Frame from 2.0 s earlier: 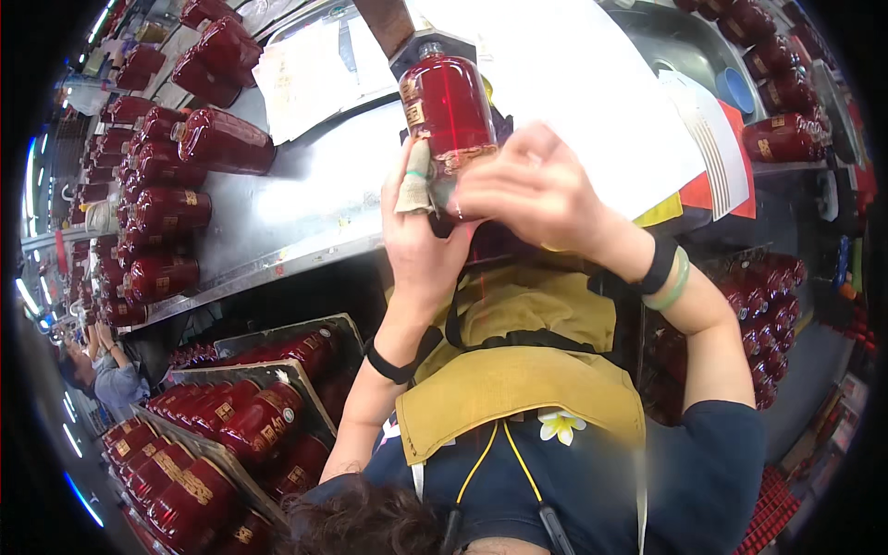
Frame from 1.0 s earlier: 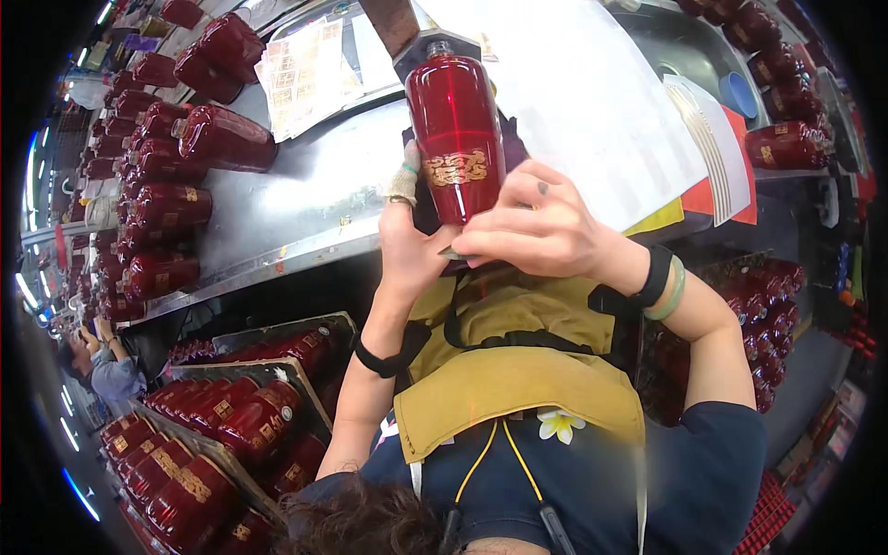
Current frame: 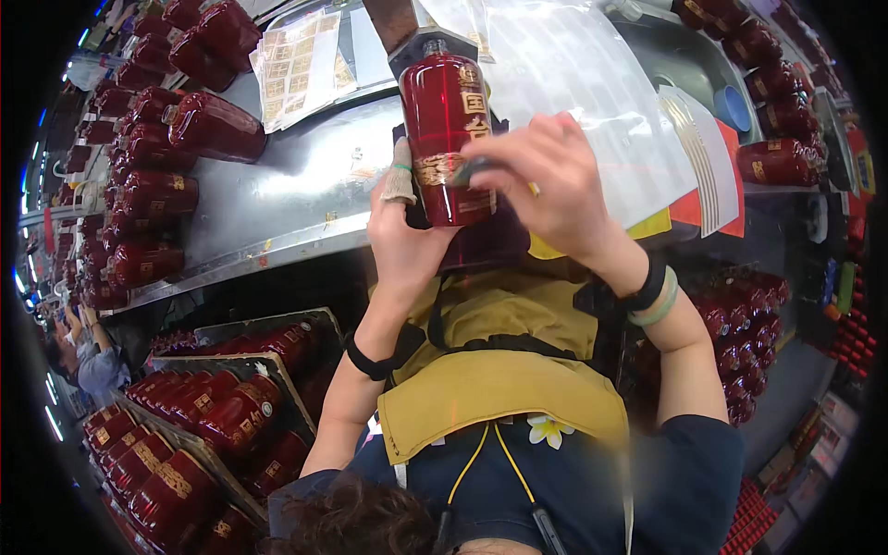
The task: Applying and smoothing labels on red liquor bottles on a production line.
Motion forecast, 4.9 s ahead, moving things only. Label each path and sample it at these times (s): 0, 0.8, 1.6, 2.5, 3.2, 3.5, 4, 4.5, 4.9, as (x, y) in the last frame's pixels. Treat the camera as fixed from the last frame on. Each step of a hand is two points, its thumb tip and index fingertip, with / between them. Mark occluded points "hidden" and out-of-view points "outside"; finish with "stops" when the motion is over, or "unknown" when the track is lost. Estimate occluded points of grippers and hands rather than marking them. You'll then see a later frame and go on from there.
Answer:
small dark green squeegee: (472, 169) (458, 164) (490, 46) (483, 239) (544, 228) (514, 234) (495, 237) (510, 234) (530, 107)
square gold label: hidden hidden hidden hidden hidden hidden (346, 87) (447, 107) (445, 121)
left hand: (465, 208)/(405, 145) (468, 208)/(428, 159) (464, 209)/(408, 140) (465, 241)/(404, 122) (355, 78)/(330, 69) (359, 35)/(339, 33) (339, 104)/(330, 94) (422, 114)/(431, 81) (401, 114)/(372, 72)
right hand: (486, 181)/(479, 169) (494, 177)/(475, 164) (481, 62)/(479, 49) (513, 232)/(504, 222) (483, 235)/(511, 176) (466, 237)/(476, 187) (479, 235)/(454, 200) (475, 222)/(470, 192) (478, 104)/(493, 69)

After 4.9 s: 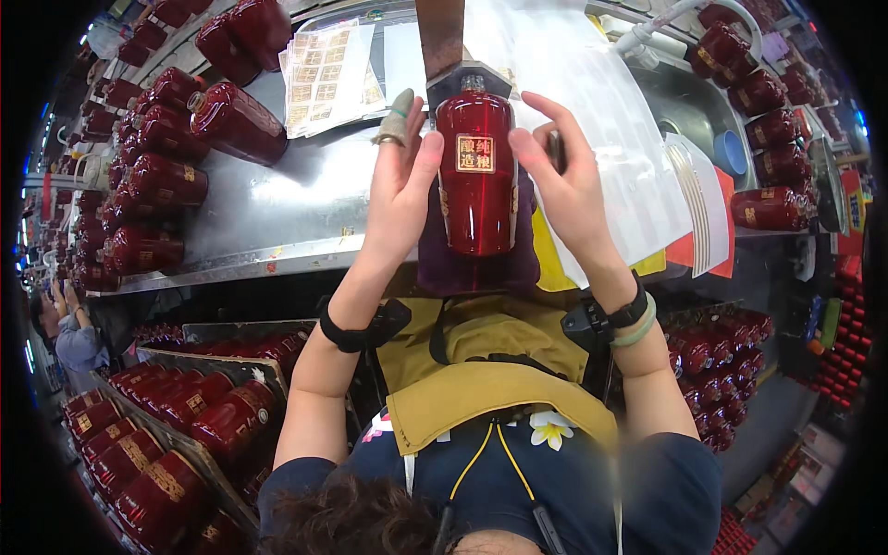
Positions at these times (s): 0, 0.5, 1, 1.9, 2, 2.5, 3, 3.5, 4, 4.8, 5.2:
small dark green squeegee: (555, 150) (539, 154) (541, 151) (542, 152) (542, 153) (544, 174) (512, 220) (510, 217) (536, 155) (531, 175) (509, 216)
left hand: (435, 142)/(408, 95) (463, 138)/(445, 107) (465, 142)/(444, 109) (465, 132)/(450, 110) unknown
right hand: (509, 142)/(524, 109) (487, 152)/(509, 111) (491, 142)/(508, 109) unknown

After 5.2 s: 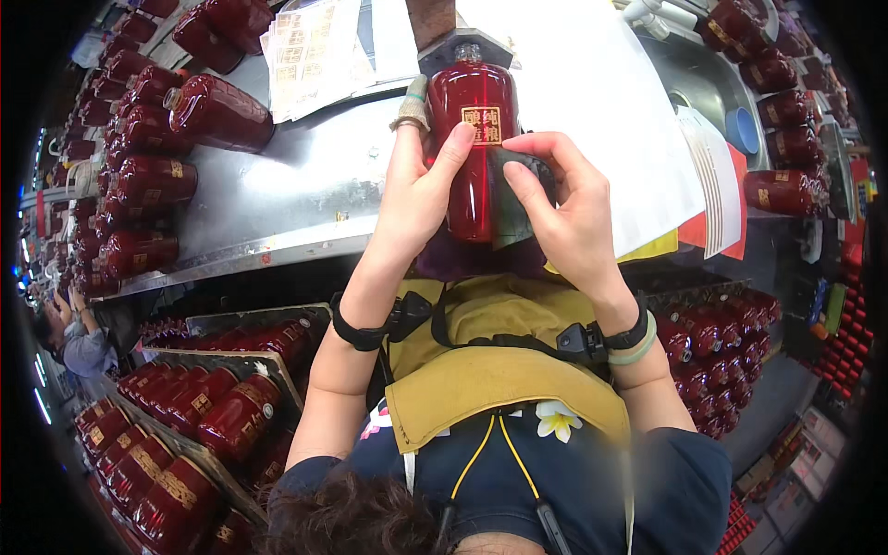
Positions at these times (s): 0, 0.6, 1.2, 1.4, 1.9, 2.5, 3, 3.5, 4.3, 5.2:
red liquor bottle: (476, 147) (475, 148) (476, 147) (476, 148) (477, 148) (477, 147) (478, 144) (474, 148) (482, 147) (154, 239)
small dark green squeegee: (513, 197) (514, 194) (542, 135) (541, 135) (540, 137) (546, 157) (494, 85) (449, 131) outside (604, 137)
square gold label: (481, 125) (481, 124) (482, 125) (481, 126) (482, 126) (482, 127) (483, 124) (473, 124) (459, 124) hidden
left hand: (467, 122)/(447, 87) (468, 122)/(442, 79) (464, 101)/(437, 66) (465, 100)/(437, 64) (464, 99)/(435, 68) (463, 120)/(422, 78) (478, 138)/(415, 89) (306, 161)/(351, 111) (484, 114)/(474, 122) (163, 176)/(117, 251)
right hand: (511, 168)/(512, 151) (512, 169)/(516, 152) (495, 131)/(512, 127) (495, 132)/(511, 127) (496, 133)/(509, 126) (521, 109)/(517, 108) (528, 104)/(511, 90) (497, 144)/(474, 141) (523, 0)/outside (611, 129)/(619, 112)

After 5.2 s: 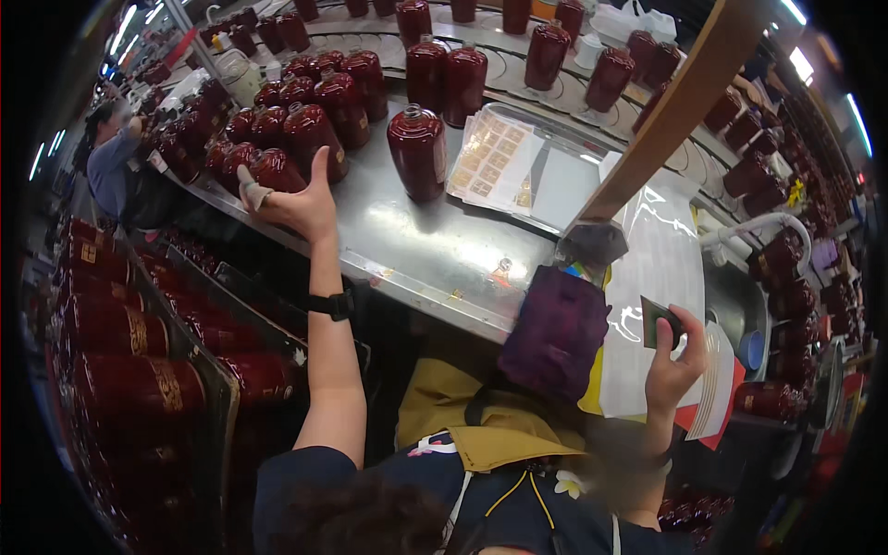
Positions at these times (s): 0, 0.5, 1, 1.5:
red liquor bottle: (418, 153) (414, 157) (578, 316) (575, 296)
small dark green squeegee: (658, 323) (656, 358) hidden hidden
left hand: (335, 150)/(254, 161) (437, 155)/(411, 133) (578, 275)/(577, 283) (543, 193)/(543, 170)
right hand: (664, 320)/(673, 310) (626, 351)/(642, 328) (542, 378)/(621, 306) (559, 356)/(615, 291)

